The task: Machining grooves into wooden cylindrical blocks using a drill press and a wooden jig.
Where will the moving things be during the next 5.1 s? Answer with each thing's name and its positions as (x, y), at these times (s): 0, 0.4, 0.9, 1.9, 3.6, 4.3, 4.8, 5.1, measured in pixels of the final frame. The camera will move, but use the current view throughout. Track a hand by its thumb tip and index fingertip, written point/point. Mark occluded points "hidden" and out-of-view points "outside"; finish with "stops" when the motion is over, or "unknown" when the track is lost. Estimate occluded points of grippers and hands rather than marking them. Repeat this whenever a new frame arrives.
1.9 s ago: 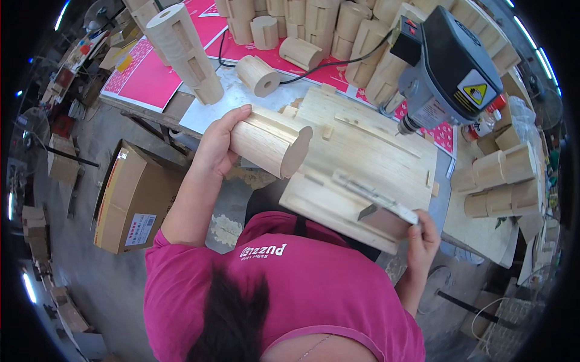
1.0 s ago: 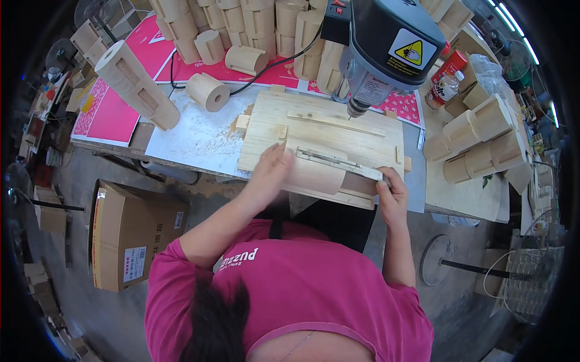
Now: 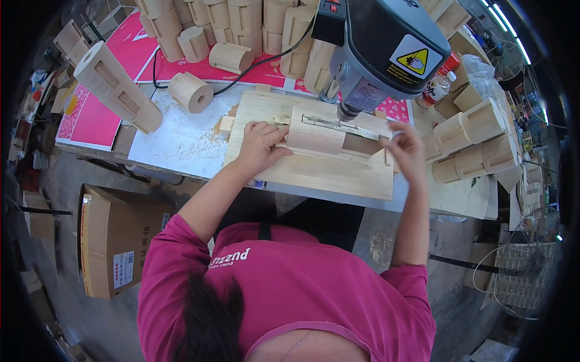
grooved wooden cylinder block: (316, 133) (316, 132) (317, 133) (334, 136) (319, 143) (115, 112) (78, 45) (85, 40)
wooden jig with slotted guide: (353, 145) (353, 145) (355, 146) (368, 149) (356, 156) (299, 202) (293, 201) (292, 201)
drill press lever with red knob: hidden (445, 57) (445, 45) (447, 46) hidden hidden hidden hidden
left hand: (287, 153)/(289, 129) (287, 154)/(288, 131) (287, 154)/(290, 131) (303, 155)/(306, 133) (294, 158)/(293, 138) (77, 107)/(93, 105) (76, 30)/(62, 42) (85, 25)/(69, 37)
right hand: (383, 141)/(388, 128) (444, 45)/(435, 47) (438, 35)/(431, 39) (439, 36)/(437, 43) (369, 158)/(371, 148) (311, 176)/(312, 177) stops

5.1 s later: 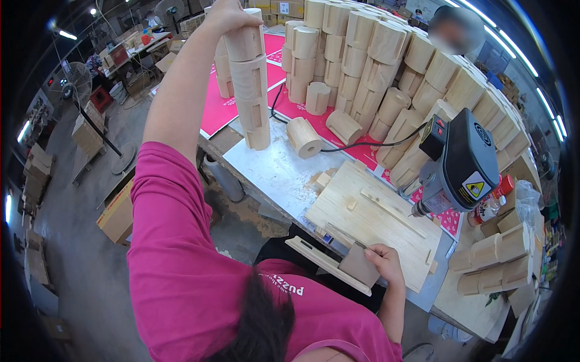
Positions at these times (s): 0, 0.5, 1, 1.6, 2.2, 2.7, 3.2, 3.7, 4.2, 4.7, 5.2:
grooved wooden cylinder block: (245, 36) (245, 38) (246, 28) (259, 36) (260, 35) (255, 32) (220, 28) (192, 30) (198, 28) hidden hidden
wooden jig with slotted guide: (343, 262) (343, 263) (344, 262) (350, 264) (350, 263) (352, 265) (353, 266) (356, 268) (352, 263) (353, 267) (355, 273)
stack of wooden cylinder blocks: (252, 101) (252, 101) (252, 101) (257, 90) (258, 87) (255, 89) (226, 76) (207, 70) (209, 67) (208, 65) (210, 62)
left hand: (254, 24)/(234, 22) (257, 27)/(237, 24) (258, 95)/(221, 66) (272, 129)/(246, 110) (271, 128)/(246, 109) (268, 124)/(244, 107) (245, 103)/(222, 92) (225, 92)/(204, 88) (224, 88)/(203, 84) (223, 83)/(201, 80) (224, 80)/(202, 77)

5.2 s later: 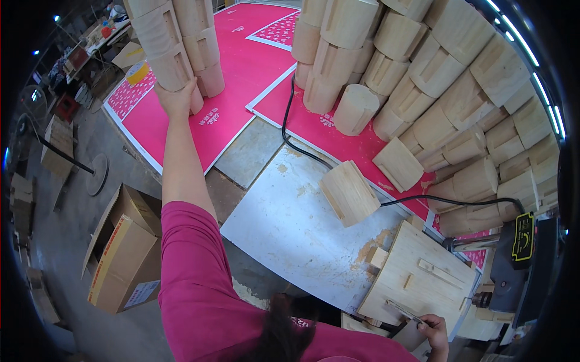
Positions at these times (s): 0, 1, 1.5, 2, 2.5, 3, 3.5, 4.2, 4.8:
wooden jig with slotted guide: (397, 330) (386, 331) (427, 334) (425, 326) (426, 322) (429, 322) (440, 321) (454, 285) (452, 290)
grooved wooden cylinder block: (350, 193) (350, 176) (333, 168) (385, 282) (410, 331) (418, 326) (433, 327) (442, 278) (440, 281)
stack of wooden cylinder blocks: (169, 54) (172, 67) stops
drill press lever with red knob: hidden hidden hidden hidden hidden hidden hidden (528, 302) (514, 315)
left hand: (196, 78)/(161, 78) (367, 174)/(316, 153) (343, 169)/(297, 154) (357, 290)/(356, 237) (393, 340)/(411, 303) (405, 333)/(429, 290) (415, 332)/(434, 293) (411, 291)/(414, 278) (411, 290)/(419, 274)
right hand: (419, 326)/(418, 322) (406, 329)/(408, 321) (438, 336)/(446, 327) (441, 326)/(449, 316) (446, 324)/(451, 316) (446, 324)/(452, 317) (446, 324)/(459, 315) (456, 288)/(470, 280) (516, 285)/(525, 274)

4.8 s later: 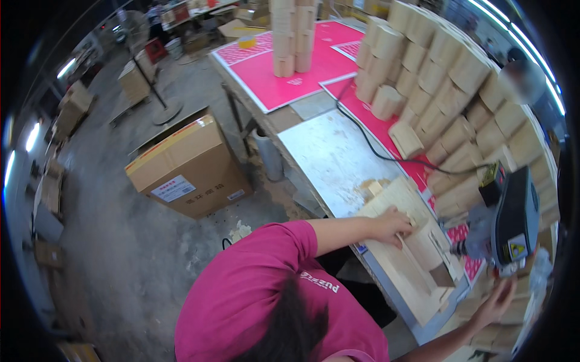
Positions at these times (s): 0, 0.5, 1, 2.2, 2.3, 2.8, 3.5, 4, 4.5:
wooden jig with slotted guide: (435, 267) (434, 270) (435, 273) (441, 281) (440, 282) (440, 274) (440, 276) (442, 277) (412, 299)
grooved wooden cylinder block: (424, 248) (419, 244) (422, 251) (430, 261) (428, 263) (426, 252) (429, 256) (429, 255) (393, 246)
drill press lever with red knob: (498, 282) (533, 249) (487, 296) (533, 253) (534, 253) (498, 282) (486, 289) (532, 246) (532, 246)
left hand: (397, 251)/(407, 237) (392, 247)/(405, 233) (397, 251)/(405, 238) (404, 262)/(413, 249) (403, 260)/(410, 248) (401, 254)/(409, 240) (405, 258)/(418, 243) (404, 259)/(408, 244) (377, 244)/(380, 231)
right hand: (503, 284)/(514, 277) (533, 238)/(531, 232) (486, 298)/(483, 290) (528, 240)/(530, 233) (529, 240)/(529, 237) (488, 283)/(485, 279) (486, 287)/(479, 286) (509, 251)/(511, 241) (430, 308)/(433, 303)

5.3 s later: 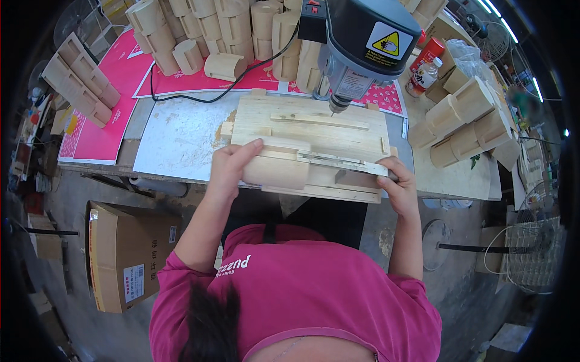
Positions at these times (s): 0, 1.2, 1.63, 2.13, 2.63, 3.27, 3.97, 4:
wooden jig with slotted guide: (337, 179) (347, 135) (349, 137) (349, 138) (348, 137) (364, 138) (333, 143) (339, 141)
grooved wooden cylinder block: (276, 164) (313, 129) (312, 129) (311, 130) (311, 131) (328, 131) (313, 132) (314, 131)
drill press lever with red knob: (421, 37) hidden (421, 32) (399, 114) (415, 105) (423, 81) (406, 112) (410, 94)
left hand: (257, 139)/(257, 156) (292, 154)/(290, 128) (292, 154)/(293, 130) (291, 155)/(291, 132) (291, 153)/(290, 136) (308, 153)/(306, 136) (302, 152)/(299, 138) (302, 152)/(299, 138)
right hand: (375, 177)/(374, 166) (367, 136)/(373, 118) (418, 27)/(411, 23) (398, 120)/(393, 117) (410, 96)/(408, 108) (420, 68)/(419, 82) (390, 103)/(390, 106) (395, 83)/(396, 91)

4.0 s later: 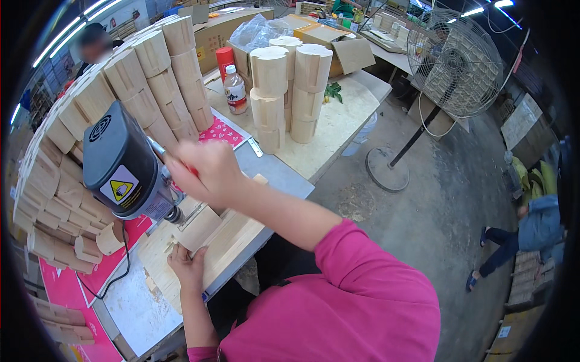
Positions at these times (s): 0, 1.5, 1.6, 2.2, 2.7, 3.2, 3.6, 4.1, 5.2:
wooden jig with slotted guide: (220, 215) (243, 275) (237, 273) (237, 250) (237, 223) (219, 218) (207, 210) (204, 211) (201, 215)
grooved wooden cylinder block: (198, 228) (175, 309) (176, 300) (203, 276) (213, 242) (194, 243) (183, 237) stops
drill press lever with red knob: (188, 168) (154, 112) stops
left hand: (206, 249)/(195, 243) (144, 312)/(149, 304) (151, 305)/(157, 303) (176, 282)/(189, 286) (215, 269)/(195, 259) (200, 261)/(187, 252) (187, 258)/(179, 245) stops
right hand: (179, 168)/(187, 169) (250, 258)/(245, 243) (258, 251)/(249, 236) (245, 241)/(235, 229) (239, 218)/(232, 207) (235, 214)/(231, 188) (221, 209)/(219, 186) (217, 209)/(215, 189) (208, 194)/(206, 168)

